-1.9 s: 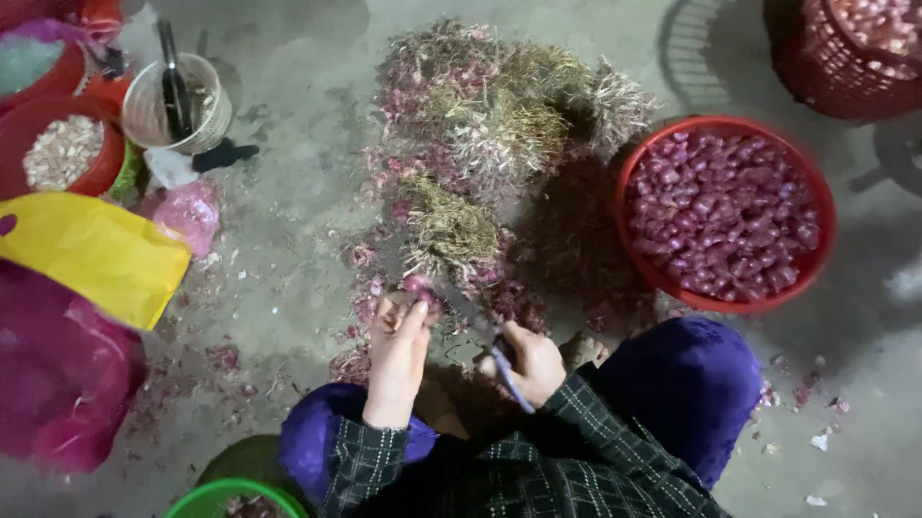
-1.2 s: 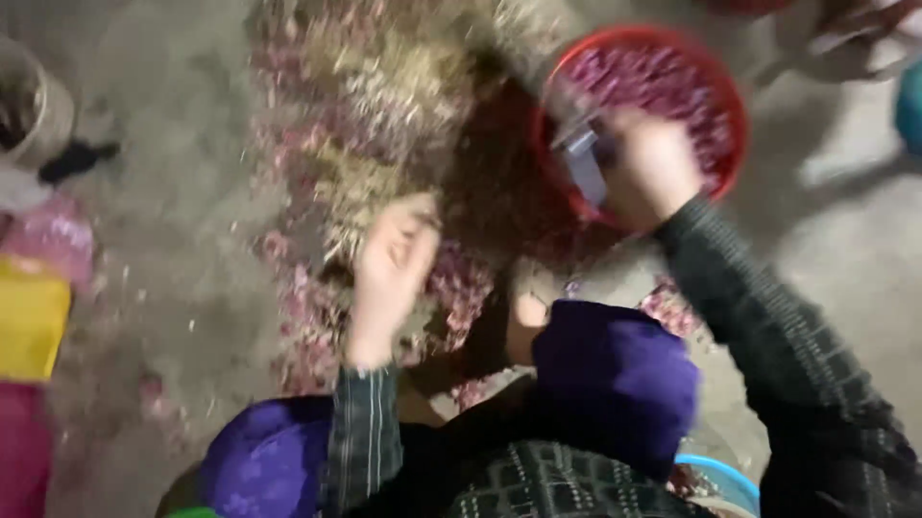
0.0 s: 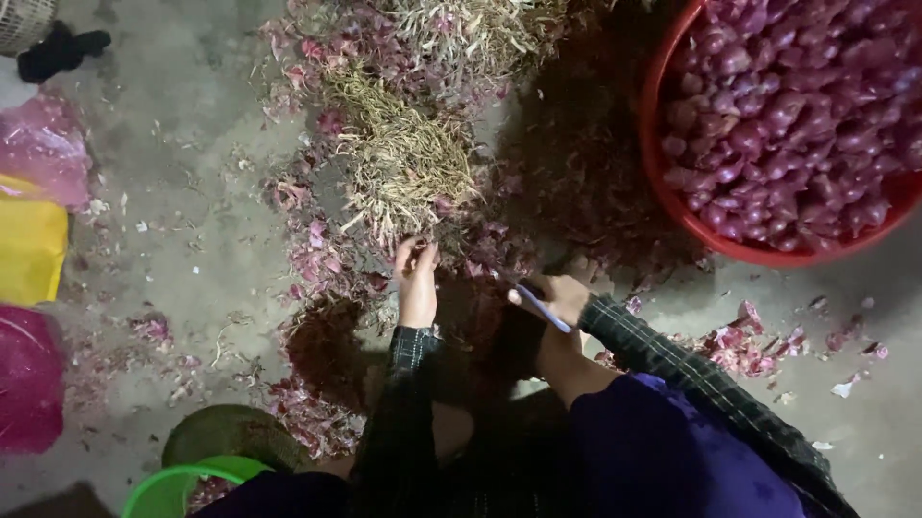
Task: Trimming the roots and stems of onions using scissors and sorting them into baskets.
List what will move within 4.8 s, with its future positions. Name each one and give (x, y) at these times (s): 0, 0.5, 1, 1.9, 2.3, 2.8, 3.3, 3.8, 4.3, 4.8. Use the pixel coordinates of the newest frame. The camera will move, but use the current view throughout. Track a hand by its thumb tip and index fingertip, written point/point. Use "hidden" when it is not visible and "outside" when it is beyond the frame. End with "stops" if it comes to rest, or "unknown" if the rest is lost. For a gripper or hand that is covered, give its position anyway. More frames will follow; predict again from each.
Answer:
purple-handled scissors: (511, 286) (482, 284) (479, 278) (582, 323) (573, 448) (537, 357) (528, 341) (518, 327) (526, 305) (531, 318)
small red onion: (424, 248) (422, 269) (424, 274) (498, 387) (502, 463) (460, 428) (385, 375) (358, 377) (354, 387) (335, 346)
left hand: (440, 243)/(429, 237) (427, 266)/(416, 257) (430, 275)/(418, 259) (479, 404)/(471, 397) (507, 503)/(497, 450) (448, 449)/(448, 452) (373, 386)/(365, 364) (393, 363)/(337, 366) (400, 374)/(329, 383) (291, 370)/(317, 342)
right hand: (518, 302)/(530, 297) (488, 308)/(500, 298) (483, 299)/(497, 287) (525, 404)/(537, 390) (535, 481)/(535, 448) (504, 395)/(516, 387) (514, 406)/(536, 356) (552, 367)/(595, 319) (580, 344)/(607, 312) (553, 386)/(569, 301)

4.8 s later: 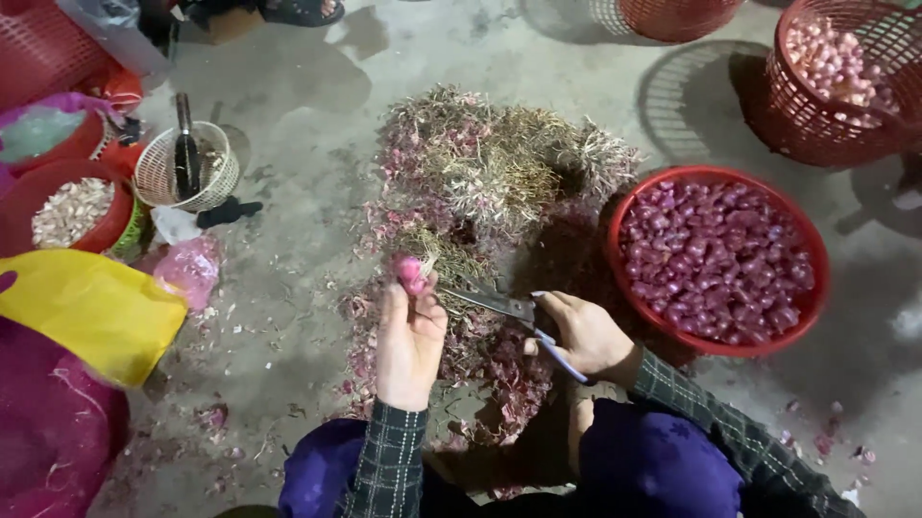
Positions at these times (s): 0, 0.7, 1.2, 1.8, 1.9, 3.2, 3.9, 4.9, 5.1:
purple-handled scissors: (514, 309) (504, 307) (511, 311) (511, 312) (510, 313) (506, 297) (511, 288) (515, 304) (526, 294)
small red onion: (412, 273) (426, 281) (421, 282) (427, 283) (427, 282) (453, 306) (480, 327) (492, 328) (491, 325)
left hand: (389, 281)/(402, 273) (421, 289)/(423, 285) (419, 288)/(415, 267) (412, 290)/(415, 272) (420, 293)/(418, 272) (458, 319)/(448, 280) (489, 351)/(483, 303) (496, 347)/(499, 318) (496, 342)/(500, 314)
right hand: (531, 349)/(538, 307) (517, 342)/(529, 307) (529, 343)/(539, 306) (529, 343)/(540, 313) (526, 345)/(536, 313) (505, 333)/(516, 317) (507, 328)/(506, 321) (513, 341)/(517, 336) (512, 333)/(519, 328)

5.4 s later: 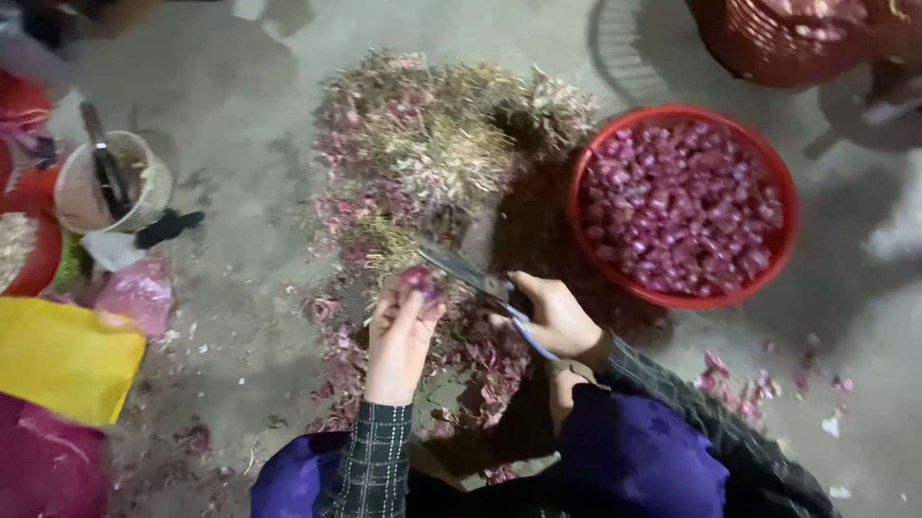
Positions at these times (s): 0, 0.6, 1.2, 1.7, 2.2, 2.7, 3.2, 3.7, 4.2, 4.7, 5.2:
purple-handled scissors: (491, 289) (479, 303) (638, 255) (537, 353) (473, 366) (463, 403) (439, 327) (453, 306) (464, 304) stops
small red onion: hidden hidden hidden hidden (404, 379) (399, 394) (420, 355) (435, 336) (444, 342) stops
left hand: (422, 292)/(416, 267) (425, 288)/(413, 272) (482, 355)/(482, 333) (427, 370)/(403, 358) (411, 388)/(400, 384) (403, 393)/(401, 393) (416, 364)/(407, 334) (419, 330)/(418, 333) (455, 353)/(443, 327) (446, 355)/(448, 338) (447, 353)/(443, 342)
right hand: (497, 324)/(509, 297) (492, 332)/(506, 312) (637, 261)/(632, 256) (554, 374)/(552, 358) (483, 378)/(496, 374) (461, 415)/(477, 420) (444, 366)/(452, 356) (440, 344)/(446, 328) (451, 341)/(453, 326) (460, 343)/(462, 334) (461, 336)/(463, 332)

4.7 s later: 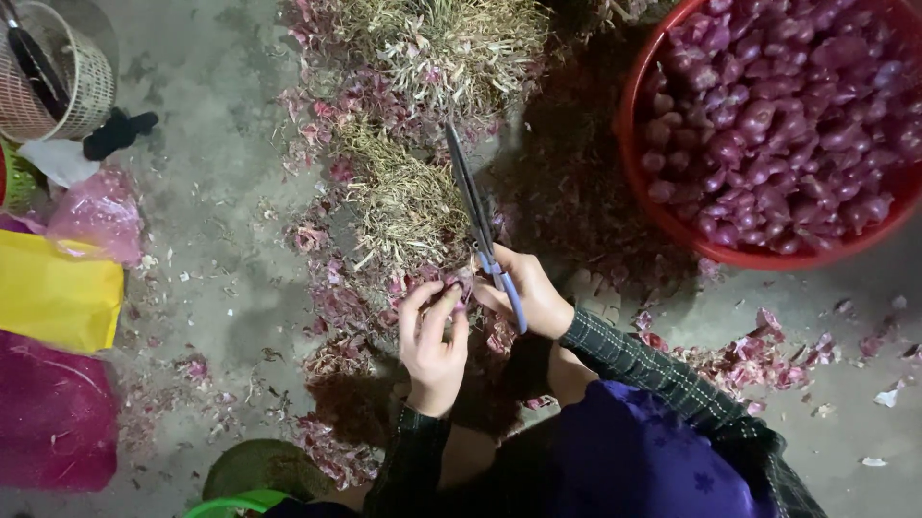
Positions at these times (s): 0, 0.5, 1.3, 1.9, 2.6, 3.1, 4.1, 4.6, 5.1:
purple-handled scissors: (483, 242) (488, 241) (469, 268) (464, 277) (480, 293) (481, 265) (497, 244) (490, 261) (502, 293)
small red onion: (460, 288) (460, 291) (463, 285) (452, 290) (411, 271) (438, 281) (448, 298) (455, 291) (403, 284)
left hand: (460, 305)/(461, 291) (461, 302)/(455, 292) (449, 296)/(458, 284) (463, 299)/(452, 271) (414, 283)/(398, 262) (451, 294)/(428, 267) (433, 290)/(442, 275) (470, 308)/(457, 276) (416, 293)/(399, 279)
right hand: (477, 291)/(480, 279) (479, 284)/(482, 278) (469, 308)/(483, 287) (478, 312)/(495, 290) (495, 330)/(510, 292) (476, 311)/(496, 293) (485, 302)/(485, 305) (478, 301)/(486, 288) (522, 328)/(539, 291)

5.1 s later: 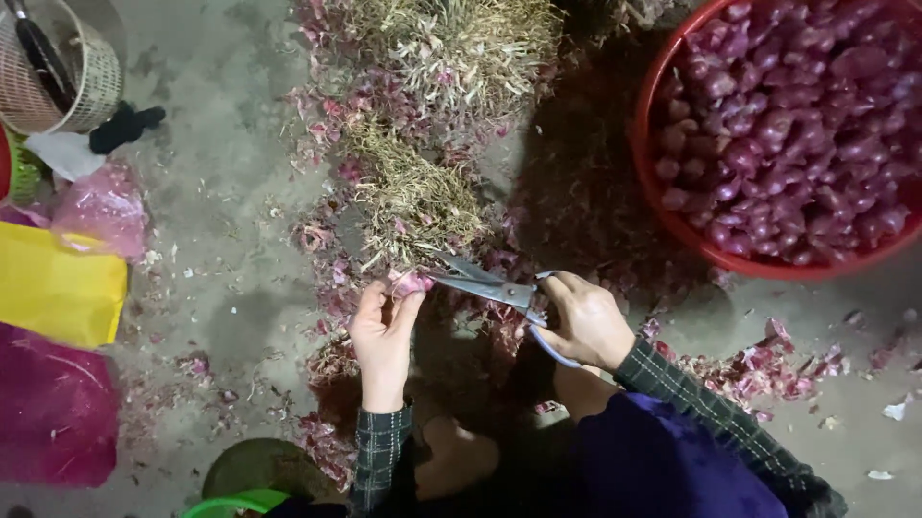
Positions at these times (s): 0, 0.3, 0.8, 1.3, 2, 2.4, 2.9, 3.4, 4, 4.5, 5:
purple-handled scissors: (510, 295) (503, 293) (479, 273) (507, 264) (576, 260) (862, 85) (889, 186) (552, 281) (526, 317) (499, 298) (488, 264)
small red onion: (411, 285) (420, 285) (463, 298) (476, 299) (549, 274) hidden hidden hidden hidden hidden hidden
small red onion: hidden hidden hidden hidden hidden hidden hidden hidden (432, 251) (430, 269) (447, 285)
bundle of dried onion stalks: (416, 197) (416, 197) (416, 197) (416, 197) (416, 197) (421, 214) (392, 191) (463, 161) (492, 182) stops
left hand: (424, 294)/(407, 279) (433, 298)/(415, 282) (479, 318)/(470, 288) (488, 313)/(470, 292) (515, 290)/(515, 280) (419, 246)/(367, 223) (446, 250)/(411, 235) (498, 251)/(478, 232) (455, 256)/(437, 235) (445, 277)/(430, 256) (462, 296)/(444, 280)
right hand: (530, 330)/(547, 293) (524, 329)/(547, 299) (473, 316)/(485, 285) (488, 308)/(500, 307) (544, 291)/(555, 264) (805, 103)/(838, 87) (873, 159)/(902, 144) (562, 307)/(559, 297) (521, 326)/(540, 345) (497, 306)/(513, 323) (483, 302)/(495, 304)

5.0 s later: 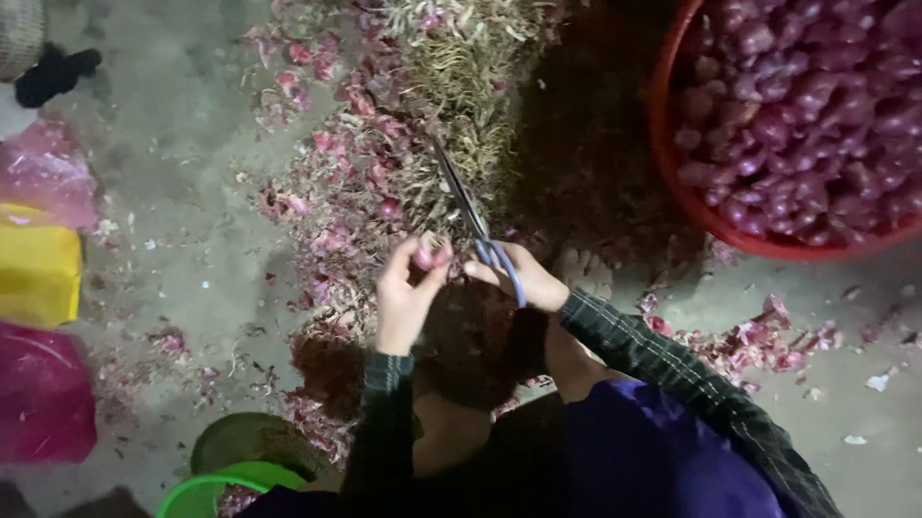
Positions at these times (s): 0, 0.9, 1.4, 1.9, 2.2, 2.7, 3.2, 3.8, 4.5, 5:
purple-handled scissors: (477, 230) (431, 406) outside (398, 455) (463, 425) (529, 373) (463, 418) outside (461, 386) (475, 368)
small red onion: (432, 255) (420, 467) outside (361, 510) (396, 441) (422, 483) (439, 448) (282, 494) outside (314, 479)
left hand: (449, 266)/(429, 248) (460, 515)/(445, 478) (356, 482)/(366, 454) (420, 494)/(360, 494) (418, 452)/(364, 424) outside/(382, 497) (449, 445)/(443, 404) (276, 496)/(260, 489) outside/(159, 511) (264, 482)/(262, 468)
right hand: (471, 272)/(484, 273) (507, 456)/(510, 446) outside (493, 455)/(486, 479) (471, 463)/(473, 459) (523, 454)/(512, 410) (485, 474)/(510, 449) outside (512, 450)/(510, 352) (525, 416)/(545, 372)

